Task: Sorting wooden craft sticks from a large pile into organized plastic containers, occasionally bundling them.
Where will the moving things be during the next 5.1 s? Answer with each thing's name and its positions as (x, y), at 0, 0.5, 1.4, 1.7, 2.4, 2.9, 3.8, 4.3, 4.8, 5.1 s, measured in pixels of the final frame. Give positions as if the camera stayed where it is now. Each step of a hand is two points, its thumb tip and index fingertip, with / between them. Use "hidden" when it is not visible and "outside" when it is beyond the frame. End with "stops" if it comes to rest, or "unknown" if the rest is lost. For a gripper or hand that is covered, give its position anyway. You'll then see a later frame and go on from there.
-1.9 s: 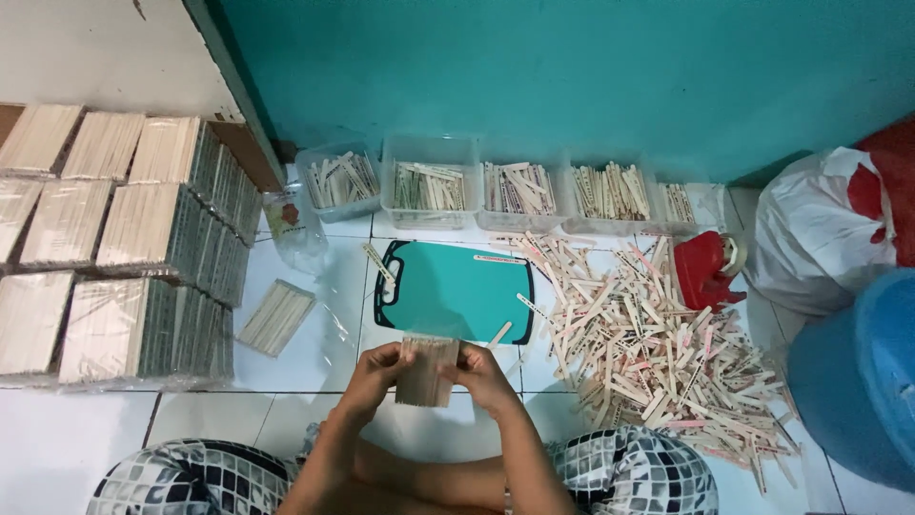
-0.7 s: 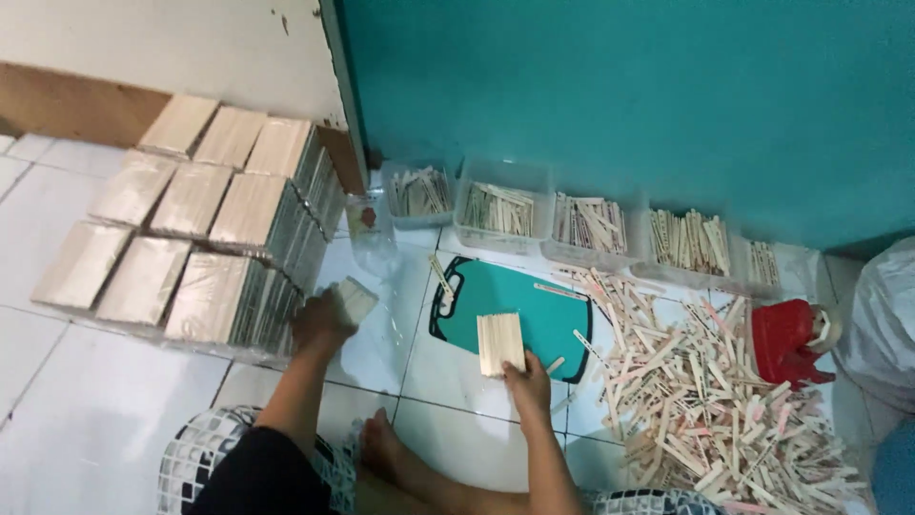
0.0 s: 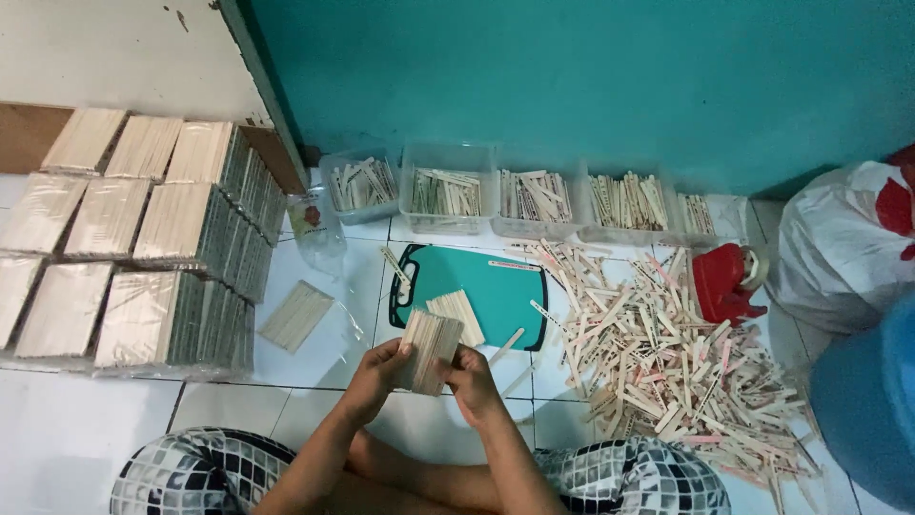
plastic-wrapped pack of craft sticks: (427, 352) (427, 352) (428, 356) (429, 357) (429, 378) (438, 399) (422, 375) (418, 356) (413, 353) (310, 334)
plastic-wrapped pack of craft sticks: (297, 316) (297, 316) (297, 316) (297, 316) (317, 301) (428, 348) (294, 311) (302, 339) stops
left hand: (407, 348)/(424, 345) (408, 349)/(426, 344) (417, 352)/(420, 363) (417, 353)/(421, 360) (320, 320)/(298, 311) (417, 352)/(423, 342) (283, 322)/(287, 319) (413, 353)/(413, 349) (402, 349)/(402, 356) (300, 330)/(277, 332)
right hand: (437, 365)/(433, 352) (440, 363)/(434, 353) (441, 360)/(436, 348) (441, 357)/(436, 348) (438, 371)/(442, 353) (438, 354)/(436, 344) (419, 401)/(443, 363) (435, 354)/(434, 347) (435, 353)/(435, 343) (459, 348)/(496, 326)

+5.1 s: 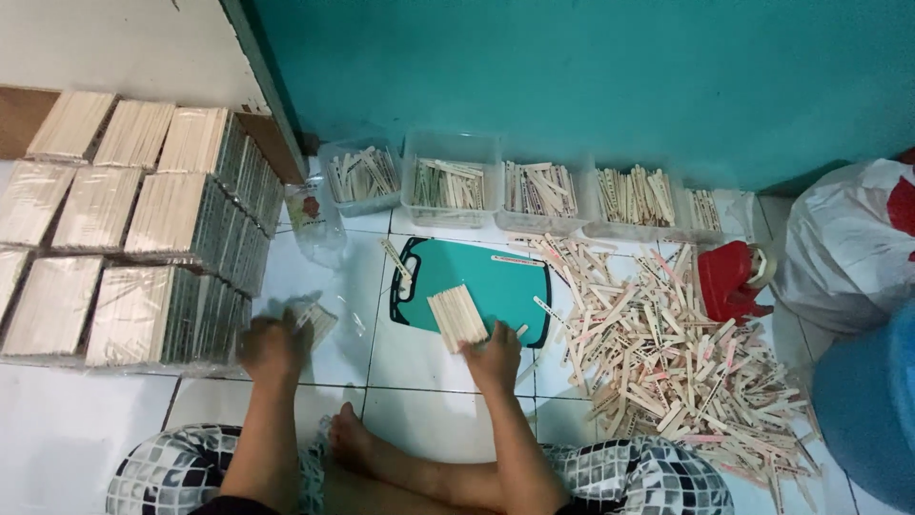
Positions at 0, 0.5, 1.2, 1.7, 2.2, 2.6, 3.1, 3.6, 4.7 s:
plastic-wrapped pack of craft sticks: (457, 318) (431, 332) (430, 344) (430, 343) (431, 344) (438, 346) (443, 357) stops
plastic-wrapped pack of craft sticks: (306, 328) (293, 336) (293, 336) (293, 336) (293, 336) (293, 336) (350, 310) (441, 344) (295, 325)
left hand: (296, 323)/(273, 325) (416, 346)/(397, 317) (421, 353)/(423, 337) (419, 350)/(419, 338) (417, 344)/(424, 339) (364, 327)/(350, 313) (377, 331)/(327, 300) (422, 343)/(433, 338) (306, 330)/(299, 350)
right hand: (457, 343)/(494, 321) (450, 345)/(456, 340) (441, 349)/(442, 348) (434, 352)/(441, 349) (433, 358)/(440, 341) (444, 358)/(450, 345) (429, 353)/(438, 337) (452, 336)/(448, 330) (433, 369)/(467, 338)

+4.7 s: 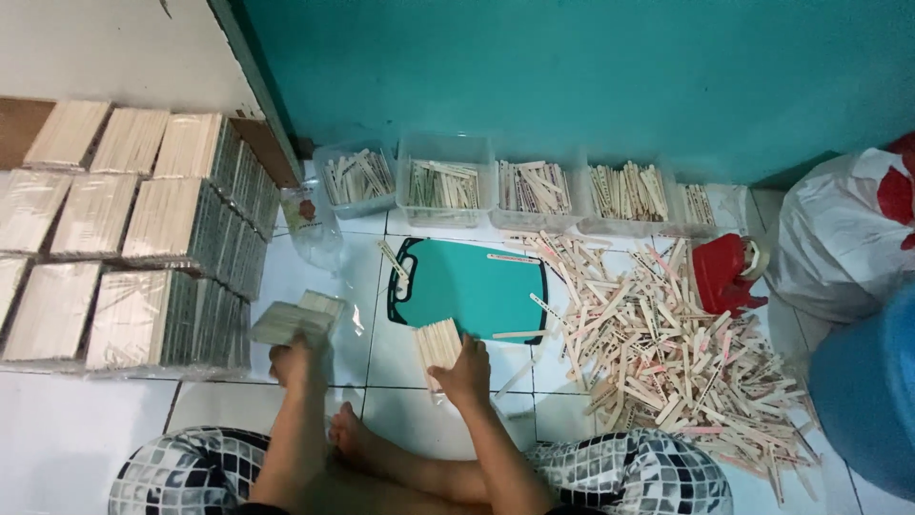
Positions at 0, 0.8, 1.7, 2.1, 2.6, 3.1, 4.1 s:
plastic-wrapped pack of craft sticks: (439, 352) (430, 342) (429, 344) (430, 345) (407, 336) (410, 342) (438, 349)
left hand: (301, 332)/(294, 351) (418, 345)/(424, 338) (428, 355)/(420, 339) (428, 350)/(421, 340) (413, 336)/(400, 329) (420, 340)/(404, 335) (404, 316)/(414, 336)
right hand: (429, 368)/(463, 336) (447, 345)/(443, 330) (436, 352)/(442, 343) (439, 348)/(447, 334) (414, 377)/(430, 328) (415, 377)/(430, 325) (457, 343)/(454, 338)

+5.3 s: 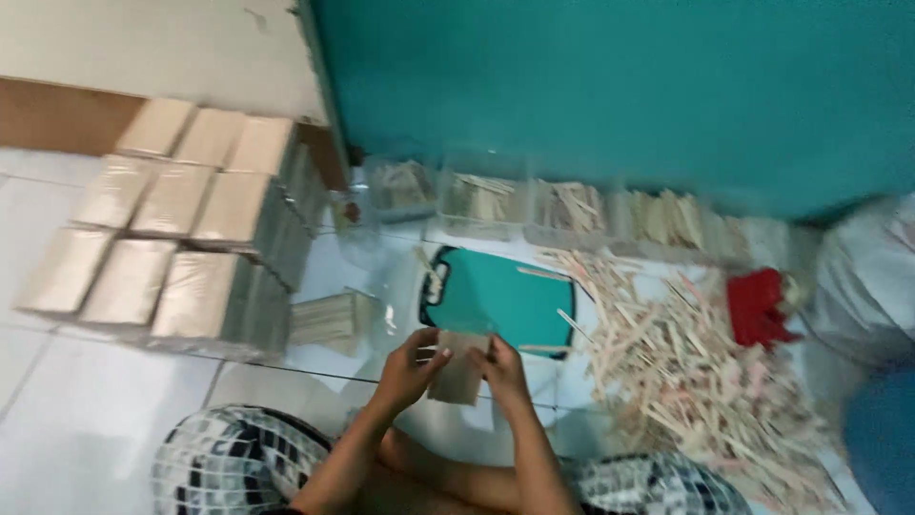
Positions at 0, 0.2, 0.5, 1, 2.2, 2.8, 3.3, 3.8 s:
plastic-wrapped pack of craft sticks: (457, 368) (468, 362) (472, 359) (473, 357) (468, 363) (470, 352) (470, 349) (476, 345)
left hand: (450, 352)/(438, 335) (456, 352)/(441, 331) (460, 346)/(456, 339) (463, 348)/(449, 333) (453, 362)/(458, 357) (458, 353)/(464, 349) (451, 344)/(463, 337) (455, 343)/(464, 344)
right hand: (469, 353)/(473, 337) (486, 350)/(500, 337) (491, 348)/(501, 330) (490, 351)/(498, 335) (481, 367)/(486, 357) (489, 351)/(487, 347) (488, 347)/(484, 337) (501, 348)/(492, 350)

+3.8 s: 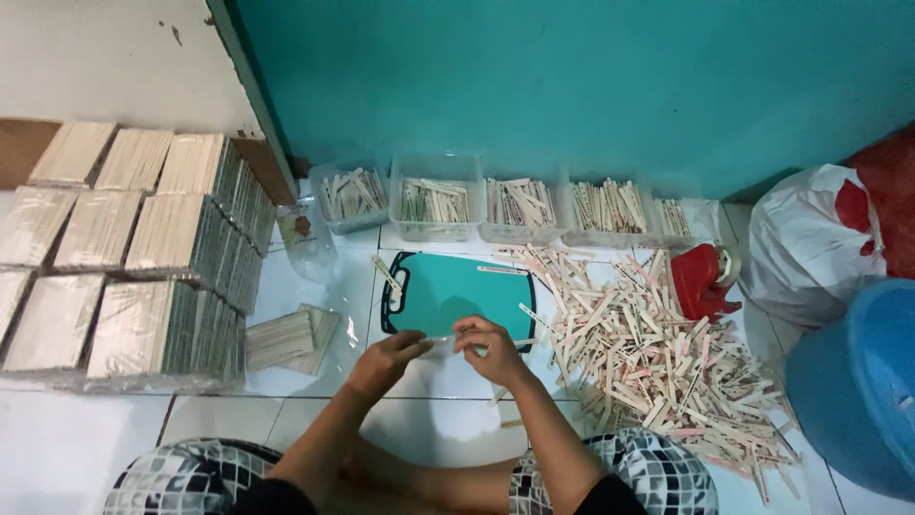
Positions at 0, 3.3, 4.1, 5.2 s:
plastic-wrapped pack of craft sticks: (437, 346) (430, 377) (432, 348) (438, 346)
red tape dispenser: (702, 282) (721, 294) (686, 286) (686, 286)
left hand: (416, 346)/(425, 347) (416, 370)/(411, 363) (427, 351)/(431, 339) (430, 352)/(432, 338)
right hand: (463, 346)/(454, 349) (663, 318)/(660, 314) (438, 349)/(456, 315) (437, 348)/(444, 330)

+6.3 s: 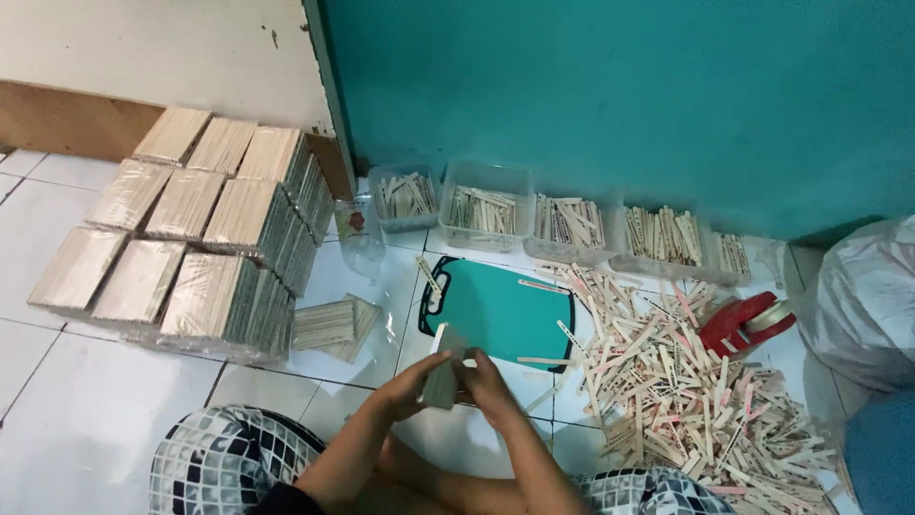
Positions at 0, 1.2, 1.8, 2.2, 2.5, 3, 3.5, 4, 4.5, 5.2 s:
plastic-wrapped pack of craft sticks: (445, 368) (357, 306) (343, 313) (324, 332) stops
left hand: (437, 355)/(453, 360) (368, 336)/(337, 296) (360, 340)/(351, 291) (424, 367)/(425, 347) (426, 358)/(428, 344) (449, 383)/(452, 352) (429, 371)/(422, 337) (424, 370)/(415, 335) (422, 358)/(417, 330) (430, 346)/(432, 321)
right hand: (460, 366)/(458, 358) (480, 373)/(479, 365) (573, 371)/(579, 353) (580, 371)/(583, 365) (597, 372)/(595, 369) (611, 360)/(615, 345) (618, 353)/(622, 348) (594, 367)/(638, 361) (580, 328)/(613, 303) (609, 326)/(606, 307)

